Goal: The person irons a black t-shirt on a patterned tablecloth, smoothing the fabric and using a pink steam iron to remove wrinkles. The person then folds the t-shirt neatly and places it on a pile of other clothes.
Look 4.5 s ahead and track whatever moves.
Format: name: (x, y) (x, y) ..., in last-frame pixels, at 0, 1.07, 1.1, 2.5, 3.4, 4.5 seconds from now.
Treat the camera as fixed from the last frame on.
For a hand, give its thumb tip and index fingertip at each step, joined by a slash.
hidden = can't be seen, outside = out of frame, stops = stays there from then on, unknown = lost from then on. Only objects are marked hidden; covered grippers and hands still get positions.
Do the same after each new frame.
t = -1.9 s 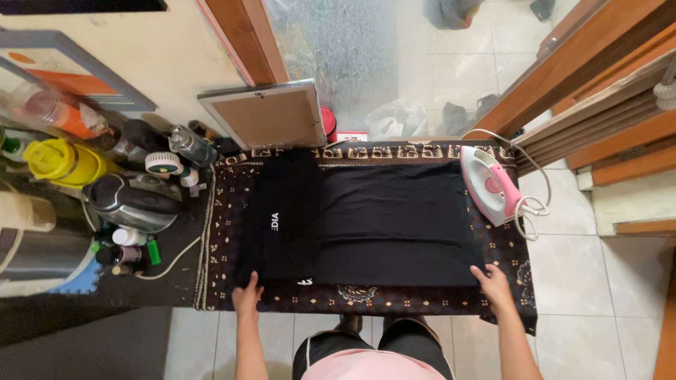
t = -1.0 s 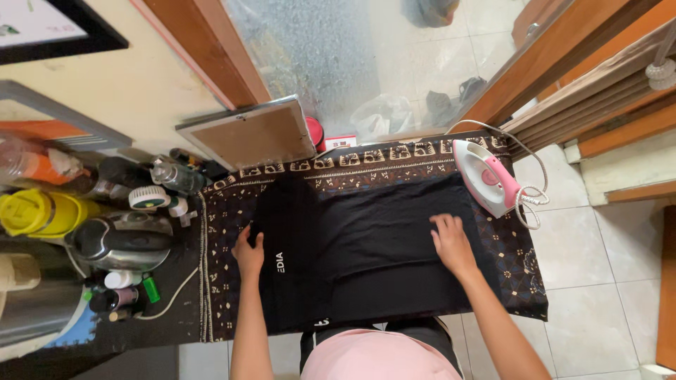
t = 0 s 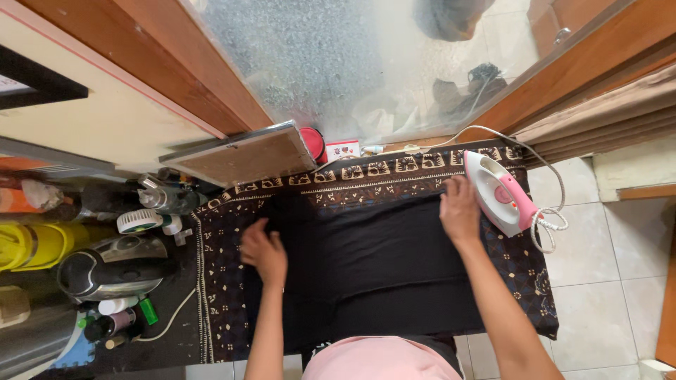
pink and white steam iron: (501, 194) (410, 251) (406, 254) (478, 222) (409, 246) (383, 248)
left hand: (277, 236)/(266, 225) (342, 256)/(334, 221) (342, 258)/(334, 222) (343, 265)/(334, 219) (301, 295)/(287, 268) (249, 271)/(249, 264)
right hand: (443, 197)/(448, 183) (400, 257)/(404, 238) (393, 260)/(398, 241) (467, 214)/(490, 209) (397, 259)/(397, 239) (361, 260)/(375, 247)

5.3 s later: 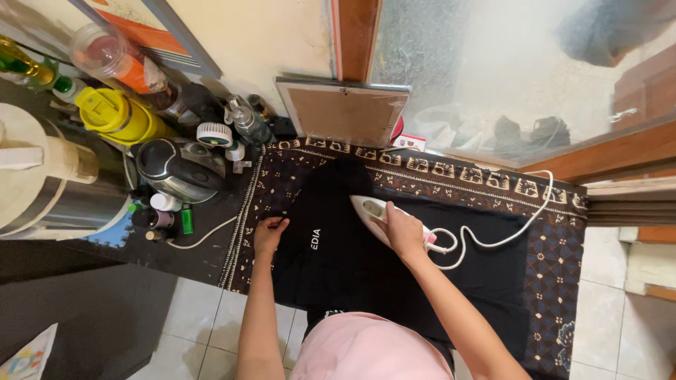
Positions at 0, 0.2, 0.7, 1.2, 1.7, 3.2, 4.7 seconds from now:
pink and white steam iron: (391, 223) (376, 228) (357, 215) (337, 216) (346, 213) (374, 227) (414, 230)
right hand: (372, 219)/(391, 213) (359, 236)/(370, 219) (337, 214)/(353, 202) (317, 219)/(326, 198) (328, 211)/(341, 197) (362, 232)/(373, 215) (407, 231)/(413, 212)

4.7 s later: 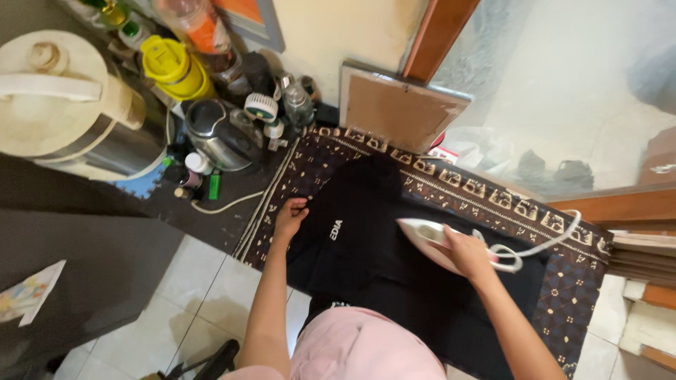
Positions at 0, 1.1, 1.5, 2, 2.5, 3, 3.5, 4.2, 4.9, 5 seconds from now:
black t-shirt: (407, 272) (433, 273) (430, 268) (431, 280) (419, 304) (411, 304) (404, 301) (407, 291) (409, 295) (413, 293)
pink and white steam iron: (444, 245) (594, 282) (578, 285) stops
left hand: (309, 208)/(305, 198) (358, 180)/(346, 172) (370, 172)/(357, 172) (359, 170)/(359, 166) (310, 250)/(310, 244) (310, 268)/(305, 255) (318, 277)/(317, 280) (312, 272)/(308, 263) (325, 292)/(327, 291) (329, 296)/(329, 295)
right hand: (435, 245)/(445, 228) (580, 268)/(608, 268) (527, 242)/(525, 226) (550, 282)/(551, 264) (526, 359)/(529, 346) (447, 314)/(447, 307) (332, 291)/(323, 278) (332, 298)/(330, 286) (341, 317)/(332, 312) (345, 316)/(337, 311)

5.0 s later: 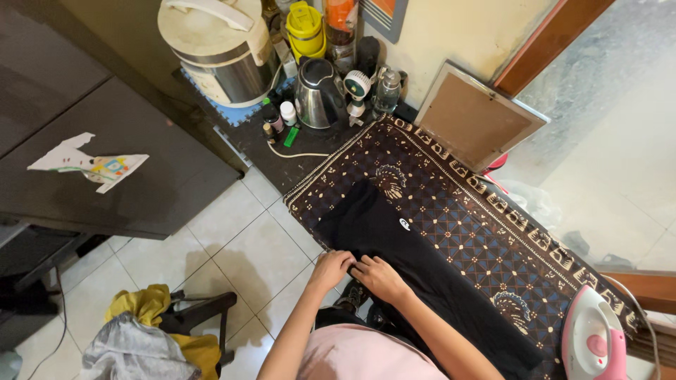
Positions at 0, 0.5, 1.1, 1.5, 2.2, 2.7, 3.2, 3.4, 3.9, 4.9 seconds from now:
black t-shirt: (430, 285) (427, 279) (425, 281) (422, 282) (422, 294) (416, 302) (417, 302) (417, 300) (421, 293) (420, 292)
left hand: (352, 259)/(351, 259) (351, 252)/(337, 232) (327, 252)/(323, 251) (313, 263)/(310, 265) (338, 244)/(340, 238) (365, 219)/(367, 200) (356, 214)/(351, 209) (353, 209)/(350, 206) (365, 181)/(358, 181) (362, 199)/(360, 196)
right hand: (361, 279)/(356, 272) (366, 281)/(358, 274) (370, 274)/(363, 264) (362, 282)/(358, 275) (356, 273)/(364, 267) (396, 232)/(404, 225) (393, 240)/(395, 226) (397, 241)/(404, 223) (390, 253)/(399, 228) (399, 229)/(395, 221)

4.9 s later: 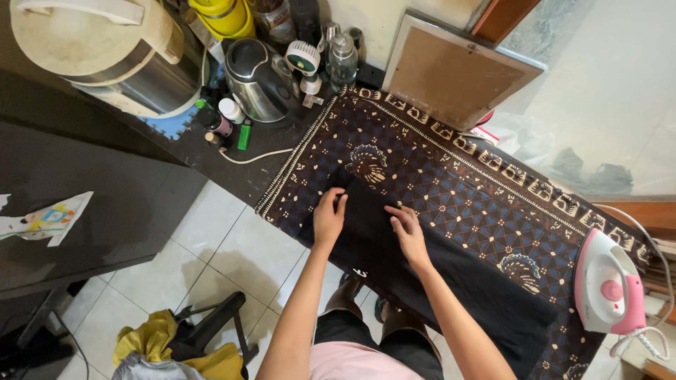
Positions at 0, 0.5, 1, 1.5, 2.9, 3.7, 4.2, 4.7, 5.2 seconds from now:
pink and white steam iron: (609, 285) (609, 285) (609, 285) (609, 285) (609, 285) (609, 285) (611, 296) (523, 328) (519, 323)
left hand: (345, 195)/(342, 192) (380, 223)/(378, 197) (384, 240)/(378, 197) (388, 243)/(395, 212) (433, 295)/(455, 262) (457, 300)/(464, 260) (460, 339)/(464, 323) (435, 287)/(424, 295) (427, 290)/(420, 297)
right hand: (392, 219)/(386, 210) (387, 250)/(395, 223) (460, 285)/(487, 270) (445, 314)/(467, 295) (539, 379)/(547, 362) (545, 336)/(576, 324) (615, 288)/(630, 284) (514, 327)/(525, 310) (512, 316)/(527, 309)

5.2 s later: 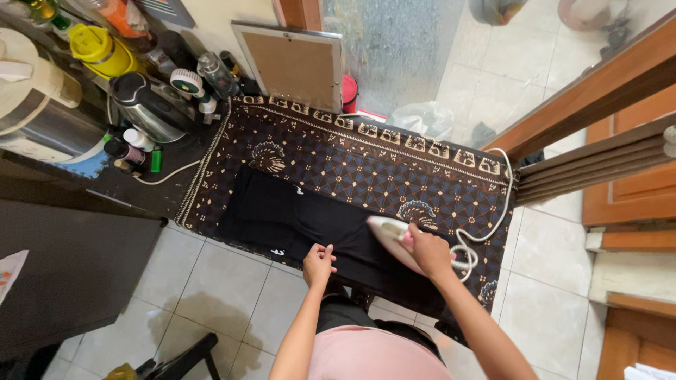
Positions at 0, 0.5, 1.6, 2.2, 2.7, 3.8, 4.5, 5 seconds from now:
pink and white steam iron: (408, 245) (398, 239) (347, 229) (342, 215) (391, 248) (465, 207) (454, 207) (454, 207)
left hand: (332, 245)/(329, 254) (321, 233)/(320, 245) (299, 230)/(306, 243) (304, 229)/(311, 244) (305, 230)/(312, 243) (368, 268)/(365, 242) (350, 261)/(352, 242) (324, 251)/(331, 243)
right hand: (399, 240)/(412, 231) (387, 236)/(400, 230) (338, 230)/(349, 221) (335, 211)/(351, 208) (390, 247)/(393, 232) (453, 195)/(473, 189) (424, 249)/(447, 245) (430, 254)/(449, 253)

